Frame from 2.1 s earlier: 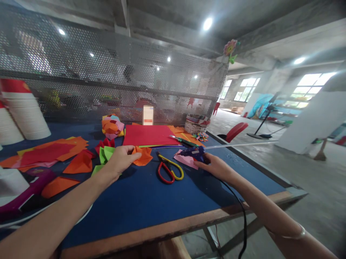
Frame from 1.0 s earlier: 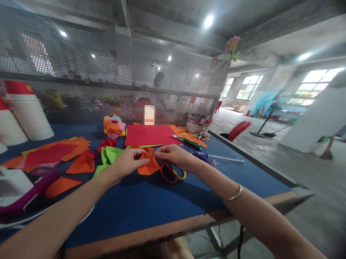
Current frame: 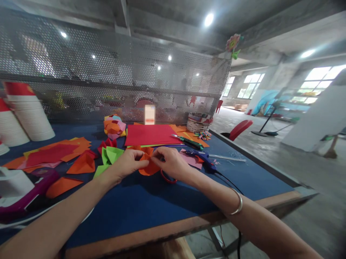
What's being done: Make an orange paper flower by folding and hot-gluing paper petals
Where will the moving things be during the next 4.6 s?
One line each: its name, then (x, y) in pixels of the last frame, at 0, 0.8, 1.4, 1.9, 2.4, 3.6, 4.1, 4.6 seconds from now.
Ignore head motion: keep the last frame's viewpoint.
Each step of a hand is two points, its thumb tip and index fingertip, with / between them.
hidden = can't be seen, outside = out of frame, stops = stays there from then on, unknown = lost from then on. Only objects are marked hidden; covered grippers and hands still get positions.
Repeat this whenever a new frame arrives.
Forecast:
folded orange paper petal: (149, 163) (145, 160) (147, 157) (147, 163) (148, 161) (149, 163) (147, 159) (143, 157)
left hand: (151, 163)/(148, 165) (147, 157)/(147, 158) (150, 153)/(147, 152) (151, 160)/(152, 159) (151, 158)/(151, 156) (154, 154)/(151, 155) (154, 155)/(149, 154) (154, 155)/(152, 156)
right hand: (153, 159)/(153, 161) (154, 152)/(154, 165) (152, 160)/(155, 170) (154, 158)/(156, 165) (156, 160)/(155, 164) (158, 160)/(155, 163) (161, 150)/(156, 150) (151, 159)/(154, 154)

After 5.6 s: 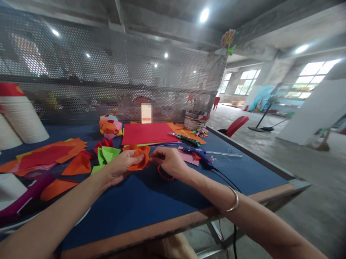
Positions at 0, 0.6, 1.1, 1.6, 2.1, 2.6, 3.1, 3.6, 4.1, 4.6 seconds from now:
blue hot glue gun: (200, 154) (200, 154) (200, 154) (200, 154) (200, 154) (200, 154) (200, 154) (199, 153) (197, 146) (197, 150)
folded orange paper petal: (140, 158) (140, 160) (139, 157) (140, 159) (140, 158) (139, 158) (139, 158) (140, 160) (142, 161) (195, 182)
small pink paper square: (189, 158) (189, 158) (189, 158) (189, 158) (189, 158) (189, 158) (189, 158) (189, 158) (184, 151) (185, 156)
left hand: (152, 158)/(151, 158) (153, 160)/(148, 162) (150, 157)/(147, 158) (152, 158)/(148, 159) (151, 160)/(147, 158) (149, 157)/(147, 156) (148, 153)/(146, 157) (149, 156)/(148, 159) (150, 157)/(148, 160) (196, 173)/(197, 175)
right hand: (148, 159)/(149, 162) (152, 161)/(147, 166) (157, 156)/(147, 154) (158, 162)/(147, 153) (153, 164)/(149, 160) (156, 165)/(148, 166) (172, 158)/(169, 150) (201, 161)/(206, 160) (199, 156)/(202, 157) (201, 159)/(204, 163)

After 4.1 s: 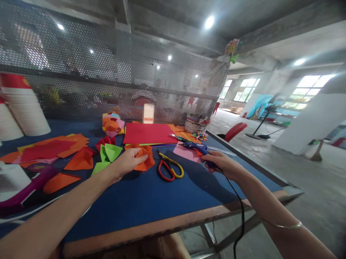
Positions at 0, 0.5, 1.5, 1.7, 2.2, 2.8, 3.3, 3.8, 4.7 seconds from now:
blue hot glue gun: (199, 149) (199, 153) (174, 128) (170, 134) (170, 143) (168, 145) (168, 147) (169, 146) (205, 149)
folded orange paper petal: (145, 160) (195, 183) (144, 150) stops
small pink paper square: (187, 153) (187, 157) (190, 160) stops
left hand: (153, 156)/(151, 159) (197, 175)/(196, 177) (146, 146)/(146, 150) (144, 150)/(144, 150) (145, 150)/(146, 149) (145, 151)/(146, 149) (146, 152)/(147, 151) (145, 151)/(147, 150) (145, 150)/(143, 153)
right hand: (200, 159)/(203, 160) (201, 161)/(204, 165) (172, 136)/(177, 137) (166, 143)/(170, 148) (166, 153)/(166, 152) (164, 155)/(167, 159) (165, 155)/(166, 156) (165, 154)/(166, 155) (201, 153)/(206, 162)

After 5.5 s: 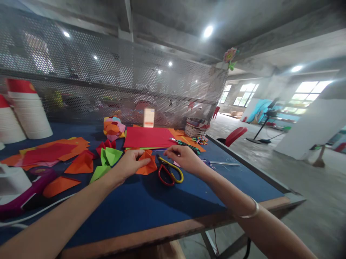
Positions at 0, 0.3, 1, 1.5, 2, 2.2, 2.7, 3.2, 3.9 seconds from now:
left hand: (154, 160)/(152, 161) (154, 160)/(152, 162) (153, 163)/(149, 166) (153, 163)/(147, 167) (150, 159)/(146, 164) (148, 157)/(145, 161) (153, 159)/(151, 157) (149, 158)/(149, 158) (149, 159)/(150, 157)
right hand: (167, 154)/(164, 158) (150, 157)/(155, 161) (151, 160)/(155, 165) (155, 161)/(155, 165) (157, 155)/(153, 163) (152, 158)/(156, 170) (155, 159)/(160, 168) (156, 161)/(162, 168) (157, 161)/(161, 168)

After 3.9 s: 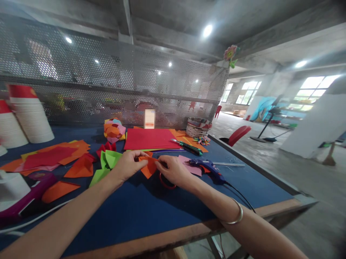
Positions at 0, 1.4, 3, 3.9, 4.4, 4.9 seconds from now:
folded orange paper petal: (149, 165) (156, 160) (156, 153) (157, 153) (154, 153) (159, 155)
folded dark orange paper petal: (81, 167) (81, 167) (81, 167) (86, 171) (137, 158) (144, 156)
flat folded orange paper: (58, 191) (58, 191) (70, 190) (66, 187) (134, 169) hidden
left hand: (149, 161)/(150, 159) (134, 142)/(134, 144) (68, 176)/(76, 162) (77, 163)/(86, 163) (134, 151)/(138, 152) unknown
right hand: (157, 163)/(161, 171) (162, 158)/(161, 159) (163, 153)/(165, 155) (164, 155)/(162, 152) (154, 157)/(151, 156) (162, 156)/(158, 158)

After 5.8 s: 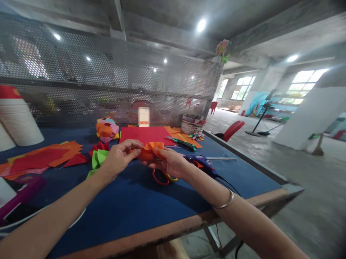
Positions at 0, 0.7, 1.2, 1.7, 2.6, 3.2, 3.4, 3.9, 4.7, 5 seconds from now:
folded orange paper petal: (155, 150) (153, 153) (154, 150) (151, 156) (148, 155) stops
folded dark orange paper petal: (145, 153) (145, 154) (140, 154) (143, 160) stops
left hand: (143, 150)/(142, 149) (145, 152)/(141, 150) (137, 153)/(135, 151) (145, 162)/(148, 158) (143, 159)/(146, 155) (140, 160)/(144, 157) (139, 161)/(144, 159) (146, 157)/(147, 160) stops
right hand: (151, 149)/(146, 150) (147, 156)/(151, 161) (154, 149)/(157, 155) (150, 158)/(154, 159) (145, 157)/(146, 156) (146, 162)/(147, 161) (145, 160)/(146, 160) (149, 157)/(148, 157) (148, 154)/(154, 157) (148, 154)/(153, 157)

